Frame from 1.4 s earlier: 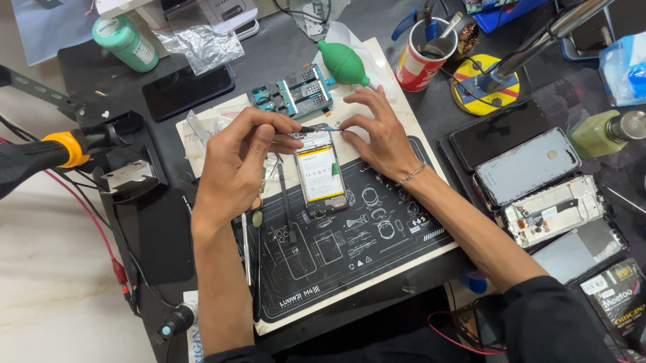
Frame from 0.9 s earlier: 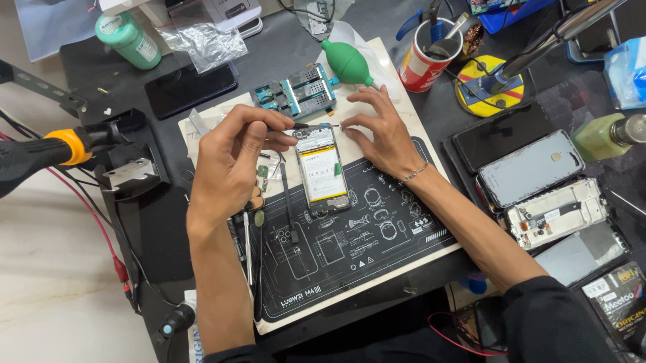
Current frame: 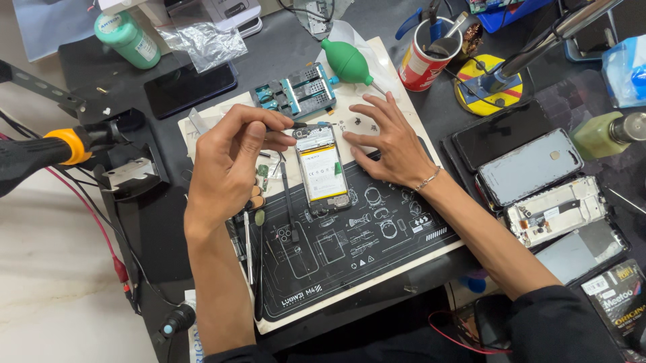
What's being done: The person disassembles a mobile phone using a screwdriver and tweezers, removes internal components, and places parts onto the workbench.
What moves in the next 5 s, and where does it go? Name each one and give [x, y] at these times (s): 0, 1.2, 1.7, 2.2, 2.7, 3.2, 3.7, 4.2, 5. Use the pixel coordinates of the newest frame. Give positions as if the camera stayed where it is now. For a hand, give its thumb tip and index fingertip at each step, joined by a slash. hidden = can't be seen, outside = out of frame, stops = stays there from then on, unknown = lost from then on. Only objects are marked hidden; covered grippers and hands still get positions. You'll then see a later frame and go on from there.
black tweezers with blue tips: [297, 125] [298, 125] [295, 125] [295, 124] [295, 124] [296, 123] [294, 122] [294, 123] [279, 137]
right hand: [356, 151]/[345, 141] [356, 149]/[344, 134] [353, 148]/[338, 131] [351, 148]/[336, 128] [351, 151]/[340, 133] [352, 149]/[343, 131] [348, 149]/[337, 127] [348, 151]/[340, 129] [348, 206]/[345, 181]

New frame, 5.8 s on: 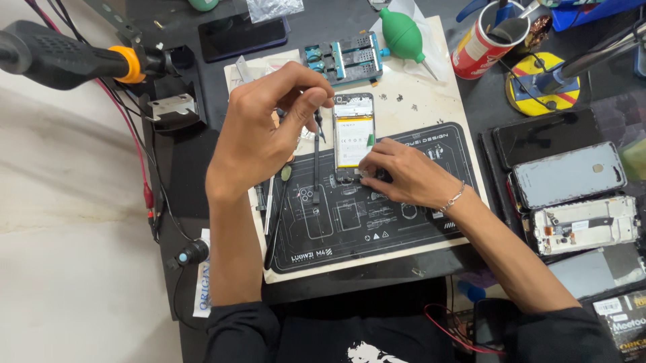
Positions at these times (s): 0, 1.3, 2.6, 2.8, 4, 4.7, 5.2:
black tweezers with blue tips: [317, 117] [314, 137] stops
left hand: [327, 91]/[326, 91] [340, 241]/[337, 230] [338, 177]/[336, 160] [337, 178]/[335, 162] [337, 177]/[333, 153] stops
right hand: [365, 184]/[366, 170] [363, 181]/[366, 167] [373, 184]/[365, 156] [374, 184]/[366, 153] [373, 184]/[365, 146] stops

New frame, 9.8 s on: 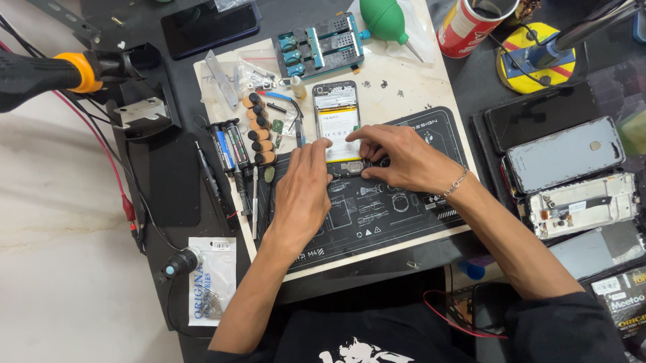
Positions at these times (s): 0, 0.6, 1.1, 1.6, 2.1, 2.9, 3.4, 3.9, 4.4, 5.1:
left hand: [326, 176]/[326, 144] [320, 182]/[324, 140] [319, 184]/[327, 140] [320, 185]/[329, 141] [318, 187]/[325, 138] [319, 186]/[326, 138] [314, 187]/[327, 142] [319, 187]/[327, 140] [320, 191]/[327, 139] [322, 179]/[320, 147]

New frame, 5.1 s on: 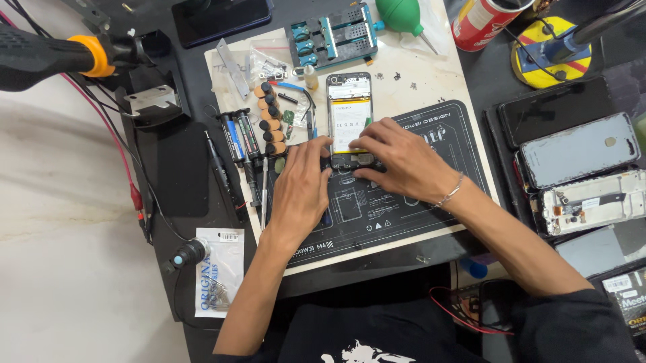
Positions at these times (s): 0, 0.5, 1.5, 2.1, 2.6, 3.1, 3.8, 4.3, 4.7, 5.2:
silver-handled pry blade: [264, 188] [264, 188] hidden [263, 179] [256, 180] [293, 180] [301, 174] [306, 171] [300, 174] [300, 172]
left hand: [328, 173]/[327, 141] [338, 173]/[336, 146] [282, 173]/[283, 161] [270, 189]/[261, 190] [261, 190]/[254, 192] [285, 187]/[287, 178] [281, 188]/[293, 171] [283, 184]/[290, 175] [290, 178]/[292, 171] [288, 178]/[293, 170]

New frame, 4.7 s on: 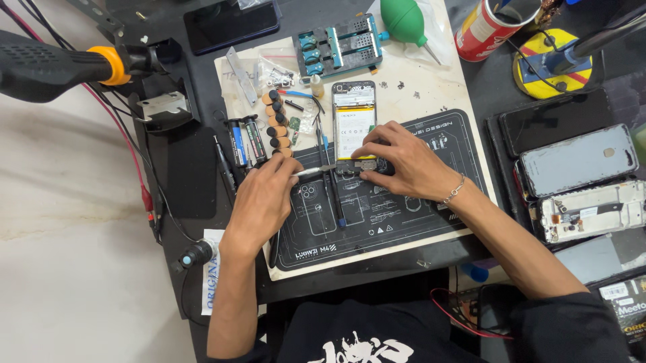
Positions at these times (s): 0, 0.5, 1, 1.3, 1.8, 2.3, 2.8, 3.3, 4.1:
silver-handled pry blade: [305, 172] [305, 171] [305, 171] [305, 171] [306, 171] [305, 174] [290, 174] [265, 185] [264, 185]
left hand: [295, 177]/[297, 170] [292, 177]/[298, 169] [292, 177]/[299, 169] [291, 177]/[299, 170] [293, 178]/[300, 169] [295, 179]/[301, 169] [283, 182]/[283, 176] [276, 194]/[269, 198] [274, 182]/[263, 192]

